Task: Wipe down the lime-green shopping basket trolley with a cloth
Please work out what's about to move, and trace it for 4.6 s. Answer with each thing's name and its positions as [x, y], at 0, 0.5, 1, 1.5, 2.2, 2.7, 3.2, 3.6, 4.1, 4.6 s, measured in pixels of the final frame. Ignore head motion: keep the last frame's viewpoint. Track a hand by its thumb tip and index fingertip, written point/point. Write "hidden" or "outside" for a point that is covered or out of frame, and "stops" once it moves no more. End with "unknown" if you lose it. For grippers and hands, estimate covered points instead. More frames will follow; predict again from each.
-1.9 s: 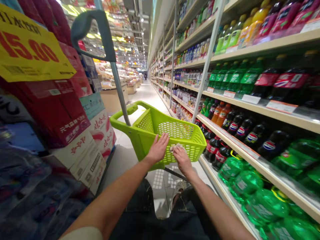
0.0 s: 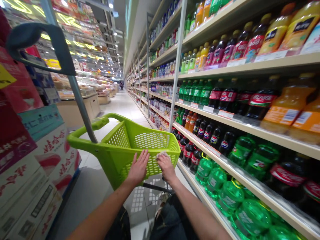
lime-green basket trolley: [133, 148] [134, 152] [133, 153] [133, 153] [131, 152] [133, 152] [134, 150] [132, 150] [130, 150] [126, 154]
small white cloth: [162, 156] [153, 164] [138, 156] [115, 147] [120, 148] [139, 148] [152, 151] [161, 150] [168, 150] [174, 155]
left hand: [143, 167]/[148, 155] [133, 166]/[139, 152] [120, 168]/[125, 153] [104, 168]/[108, 152] [108, 159]/[112, 145] [125, 161]/[128, 148] [134, 165]/[139, 151] [135, 166]/[138, 150] [134, 165]/[137, 150] [135, 163]/[139, 154]
right hand: [161, 164]/[155, 162] [152, 167]/[146, 165] [137, 165]/[132, 164] [118, 158]/[111, 156] [125, 153]/[119, 146] [139, 154]/[134, 149] [155, 156]/[150, 149] [165, 156]/[159, 150] [170, 157]/[164, 151] [177, 159]/[172, 154]

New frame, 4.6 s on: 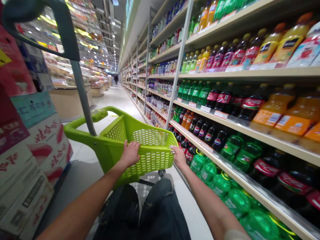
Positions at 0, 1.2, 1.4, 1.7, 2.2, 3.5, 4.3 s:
lime-green basket trolley: [129, 145] [146, 146] [146, 147] [143, 146] [143, 147] [146, 148] [147, 148]
small white cloth: [173, 149] [182, 150] [177, 149] [160, 147] [157, 146] [145, 148] [129, 143]
left hand: [138, 154]/[141, 146] [159, 161]/[160, 148] [152, 157]/[155, 144] [147, 156]/[149, 143] [146, 156]/[149, 145] [126, 154]/[133, 141] [115, 141]/[119, 131]
right hand: [176, 153]/[171, 148] [181, 159]/[177, 150] [177, 157]/[173, 148] [165, 154]/[160, 146] [161, 156]/[156, 148] [149, 151]/[144, 143] [134, 146]/[130, 137]

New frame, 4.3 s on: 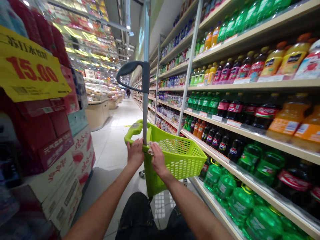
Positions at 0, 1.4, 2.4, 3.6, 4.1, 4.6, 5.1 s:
lime-green basket trolley: [166, 155] [168, 150] [168, 149] [163, 149] [161, 149] stops
small white cloth: [151, 151] [154, 148] [164, 149] [172, 143] [170, 139] [183, 139] [162, 138]
left hand: [141, 149]/[143, 140] [144, 150]/[151, 142] [154, 148]/[154, 142] [169, 149]/[165, 142] [161, 147]/[160, 138] [185, 141]/[185, 138] [162, 140]/[164, 136]
right hand: [155, 153]/[151, 145] [156, 160]/[150, 155] [166, 148]/[163, 141] [176, 147]/[170, 141] [174, 144]/[170, 139] [184, 136]/[186, 127] [181, 138]/[182, 131]

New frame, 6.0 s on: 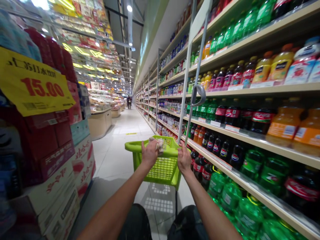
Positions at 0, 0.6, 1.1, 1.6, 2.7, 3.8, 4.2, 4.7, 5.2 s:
small white cloth: [158, 144] [165, 149] [165, 148] [161, 147] [166, 147] [149, 145] [145, 145] [156, 151] [159, 153]
left hand: [160, 148]/[162, 144] [162, 152]/[167, 149] [162, 151]/[167, 148] [162, 149]/[165, 145] [165, 150]/[168, 147] [150, 148]/[154, 144] [146, 146]/[149, 144] [153, 153]/[157, 150] [154, 153]/[159, 150]
right hand: [180, 149]/[180, 141] [177, 152]/[176, 144] [177, 153]/[176, 145] [178, 153]/[177, 144] [181, 148]/[182, 139] [173, 152]/[172, 145] [170, 153]/[169, 145] [172, 150]/[172, 143] [170, 152]/[165, 149]

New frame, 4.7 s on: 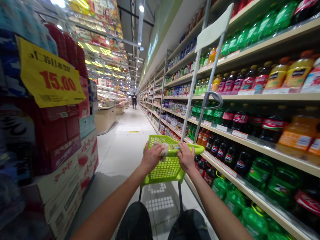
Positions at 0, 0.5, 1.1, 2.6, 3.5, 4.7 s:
lime-green basket trolley: [164, 159] [161, 157] [162, 156] [162, 157] [161, 153] [164, 153]
small white cloth: [162, 150] [164, 152] [170, 152] [177, 155] [188, 154] [174, 151]
left hand: [159, 151]/[163, 149] [160, 152]/[164, 149] [170, 155]/[174, 151] [175, 155]/[177, 152] [186, 157]/[189, 153] [177, 155]/[180, 150]
right hand: [178, 150]/[177, 143] [176, 152]/[171, 149] [190, 155]/[185, 150] [191, 159]/[187, 154] [207, 157]/[206, 149] [207, 154]/[203, 150]

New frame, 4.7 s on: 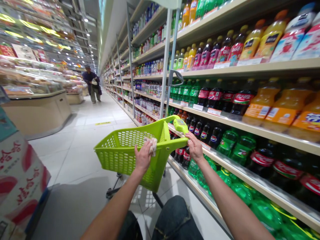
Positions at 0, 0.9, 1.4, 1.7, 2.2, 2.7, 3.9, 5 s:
lime-green basket trolley: [138, 151] [145, 153] [148, 150] [148, 149] [150, 149] [151, 149] [148, 151] [148, 150]
small white cloth: [152, 145] [146, 148] [140, 149] [117, 151] [114, 153] [112, 152] [155, 144] [172, 146]
left hand: [156, 149]/[159, 142] [147, 154]/[151, 147] [136, 156]/[141, 149] [116, 158]/[119, 150] [114, 158]/[118, 151] [116, 159]/[120, 151] [157, 149]/[160, 141] [168, 159]/[172, 156]
right hand: [189, 141]/[184, 137] [176, 145]/[172, 141] [162, 148]/[161, 145] [161, 150]/[160, 145] [163, 150]/[161, 146] [163, 152]/[162, 146] [189, 139]/[185, 135] [191, 140]/[186, 137]

